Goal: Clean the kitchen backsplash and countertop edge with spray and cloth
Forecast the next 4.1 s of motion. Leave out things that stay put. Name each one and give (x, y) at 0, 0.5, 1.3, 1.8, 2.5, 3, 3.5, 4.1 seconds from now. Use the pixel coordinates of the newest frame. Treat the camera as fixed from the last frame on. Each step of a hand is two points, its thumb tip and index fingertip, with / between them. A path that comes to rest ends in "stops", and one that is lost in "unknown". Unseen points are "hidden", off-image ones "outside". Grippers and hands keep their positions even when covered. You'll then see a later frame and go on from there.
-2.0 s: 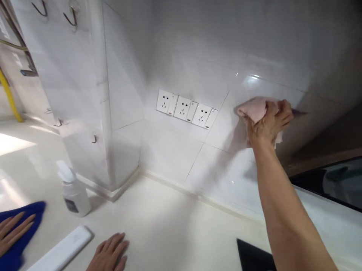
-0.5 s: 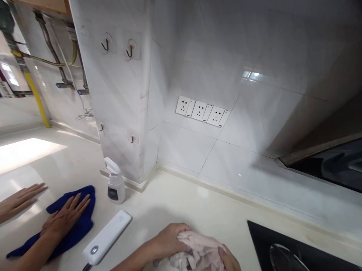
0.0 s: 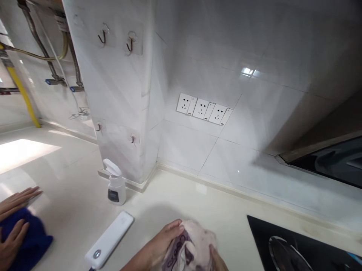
pink cloth with purple band: (189, 247) (204, 239) (197, 190) (230, 145) (195, 141) (227, 157) (210, 148) (228, 155)
left hand: (185, 227)/(183, 231) (204, 226)/(201, 227) (196, 185)/(195, 186) (242, 156)/(250, 154) (195, 136)/(197, 128) (234, 157)/(243, 149) (207, 146)/(216, 140) (226, 153)/(233, 143)

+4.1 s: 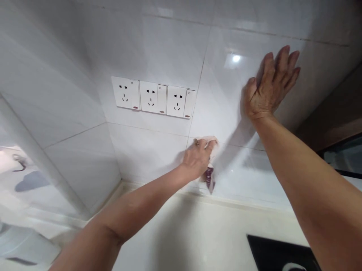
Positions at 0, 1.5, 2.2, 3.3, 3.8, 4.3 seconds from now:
pink cloth with purple band: (207, 162) (196, 165) (180, 158) (183, 175) (196, 180) (215, 128)
left hand: (205, 158)/(213, 143) (194, 154)/(206, 144) (188, 152)/(187, 140) (183, 164)/(184, 139) (176, 165)/(171, 143) (154, 124)/(119, 117)
right hand: (251, 79)/(268, 56) (253, 80)/(268, 56) (252, 83)/(269, 56) (198, 160)/(210, 139) (216, 158)/(212, 158) (208, 100)/(209, 100)

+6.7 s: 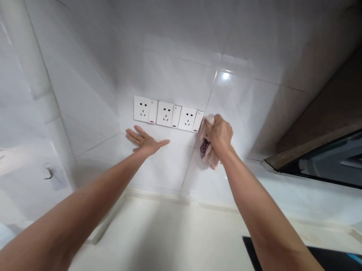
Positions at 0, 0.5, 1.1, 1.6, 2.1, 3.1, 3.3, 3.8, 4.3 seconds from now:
pink cloth with purple band: (208, 143) (195, 179) (203, 164) (201, 167) (211, 173) (186, 170) (209, 172) (197, 169) (198, 170)
right hand: (207, 120)/(210, 124) (193, 159)/(196, 162) (203, 148)/(207, 150) (208, 150)/(208, 152) (221, 152)/(220, 157) (196, 148)/(196, 153) (217, 152)/(218, 155) (208, 149)/(208, 153) (208, 150)/(208, 153)

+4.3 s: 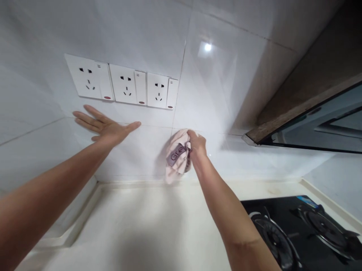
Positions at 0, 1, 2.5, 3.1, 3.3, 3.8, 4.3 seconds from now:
pink cloth with purple band: (178, 155) hidden (174, 214) (127, 144) (132, 136) (180, 140) (130, 141)
left hand: (138, 127)/(82, 109) (133, 127)/(79, 109) (183, 224)/(170, 186) (139, 145)/(120, 136) (149, 140)/(134, 125) (196, 144)/(193, 132) (149, 143)/(140, 126)

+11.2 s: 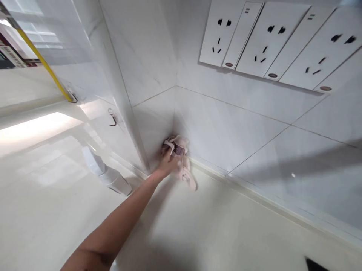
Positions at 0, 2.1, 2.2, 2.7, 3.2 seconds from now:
pink cloth with purple band: (179, 157) (202, 189) (200, 186) (206, 183) (221, 184)
left hand: (181, 155)/(177, 150) (174, 200)/(173, 188) (174, 201)/(172, 189) stops

